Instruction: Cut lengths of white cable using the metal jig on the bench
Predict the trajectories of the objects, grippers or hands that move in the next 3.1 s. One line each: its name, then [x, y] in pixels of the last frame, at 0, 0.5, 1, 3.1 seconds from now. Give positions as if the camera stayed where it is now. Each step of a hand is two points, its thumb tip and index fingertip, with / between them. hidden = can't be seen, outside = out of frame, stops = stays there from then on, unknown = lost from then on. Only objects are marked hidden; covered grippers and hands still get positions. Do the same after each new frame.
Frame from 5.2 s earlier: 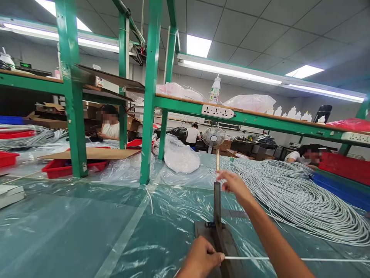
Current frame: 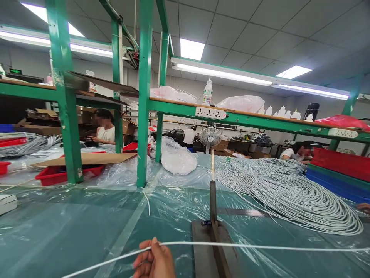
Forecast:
cutter lever with wooden handle: [213, 184] [213, 184] [213, 184] [233, 204]
white cable: [159, 244] [168, 247] [218, 249] [185, 245]

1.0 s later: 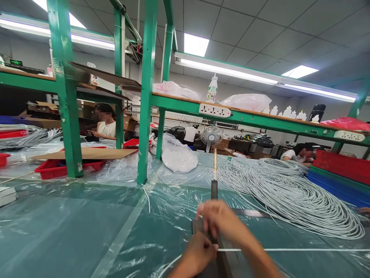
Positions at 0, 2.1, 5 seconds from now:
cutter lever with wooden handle: [214, 182] [236, 205] [215, 182]
white cable: [220, 249] [187, 246] [147, 255]
left hand: [216, 245]/[216, 258] [202, 229]/[194, 247] unknown
right hand: [203, 200]/[204, 207] [259, 185]/[247, 190] [145, 233]/[122, 258]

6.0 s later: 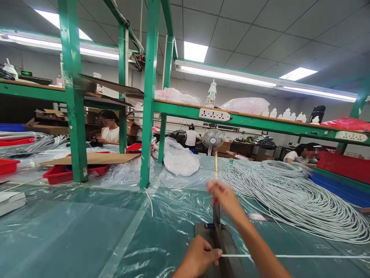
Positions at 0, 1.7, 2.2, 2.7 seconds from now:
cutter lever with wooden handle: [216, 182] hidden [226, 190] [215, 186]
white cable: [224, 256] [215, 259] [192, 243] [185, 238]
left hand: [220, 250]/[219, 263] [212, 253]/[206, 262] [203, 229]/[199, 245] [188, 235]/[187, 249]

